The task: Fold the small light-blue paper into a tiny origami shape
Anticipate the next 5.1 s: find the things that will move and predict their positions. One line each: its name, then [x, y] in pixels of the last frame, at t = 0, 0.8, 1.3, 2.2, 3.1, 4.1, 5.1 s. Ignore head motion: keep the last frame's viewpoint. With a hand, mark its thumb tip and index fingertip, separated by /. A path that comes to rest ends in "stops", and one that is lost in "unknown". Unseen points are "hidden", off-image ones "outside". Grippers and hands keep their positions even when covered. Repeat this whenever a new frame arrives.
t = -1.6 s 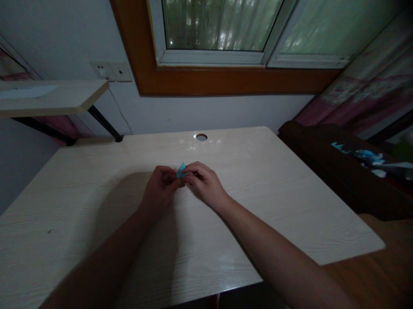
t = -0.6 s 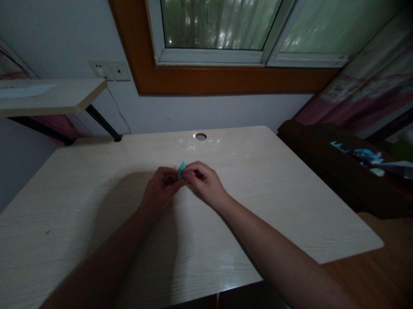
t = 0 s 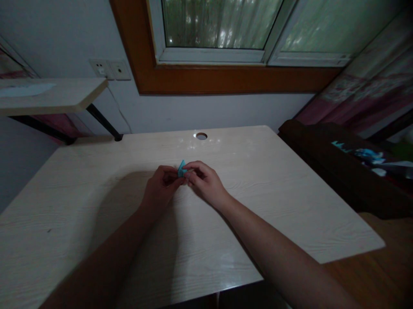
right hand: [186, 174]/[184, 169] [185, 174]/[188, 162] [188, 174]/[186, 170] [191, 175]/[186, 179] [187, 176]/[184, 179] [188, 176]/[184, 177] [185, 176]/[188, 166]

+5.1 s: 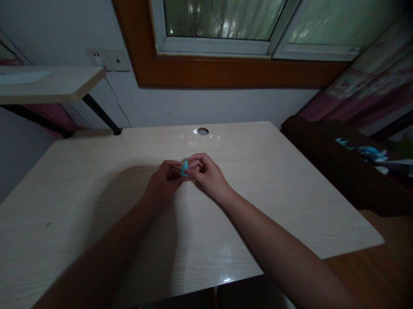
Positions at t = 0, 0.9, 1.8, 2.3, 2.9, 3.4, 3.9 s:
left hand: [188, 178]/[181, 165] [186, 176]/[180, 164] [187, 175]/[179, 164] [186, 177]/[180, 164] [184, 173]/[182, 175] stops

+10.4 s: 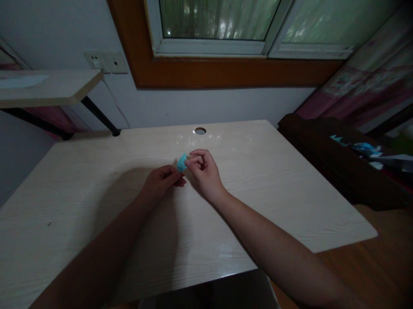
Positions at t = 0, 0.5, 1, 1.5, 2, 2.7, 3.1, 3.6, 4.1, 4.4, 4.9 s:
small light-blue folded paper: [182, 163] [182, 164] [183, 165] [184, 162] [181, 163] [180, 165] [179, 169] [179, 168] [179, 168] [180, 169] [183, 177]

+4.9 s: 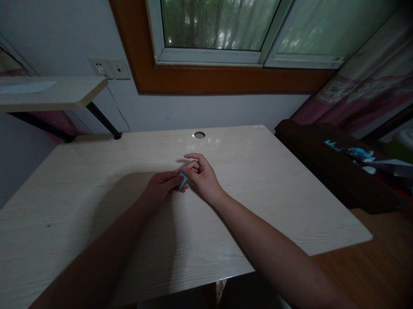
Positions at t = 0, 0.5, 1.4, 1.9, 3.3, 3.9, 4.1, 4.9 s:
small light-blue folded paper: [183, 179] [184, 178] [189, 172] [185, 177] [173, 168] [172, 170] [171, 170] [179, 169]
left hand: [185, 177]/[186, 185] [187, 181]/[186, 187] [187, 185]/[187, 190] [184, 177]/[182, 183] [175, 169]/[172, 175] [172, 168]/[171, 174] [171, 167]/[170, 174] [175, 173]/[177, 167]
right hand: [182, 169]/[185, 158] [186, 166]/[187, 157] [193, 160]/[197, 152] [186, 165]/[189, 157] [178, 175]/[178, 177] [180, 174]/[178, 176] [181, 174]/[179, 176] [187, 172]/[187, 174]

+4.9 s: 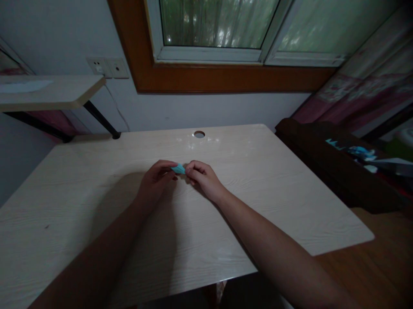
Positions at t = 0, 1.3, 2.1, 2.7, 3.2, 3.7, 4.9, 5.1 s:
right hand: [186, 171]/[186, 174] [182, 172]/[181, 170] [181, 173]/[181, 172] [179, 177]/[178, 172] [179, 177]/[178, 171] [181, 176]/[178, 172] [183, 171]/[182, 171] [183, 171]/[183, 171]

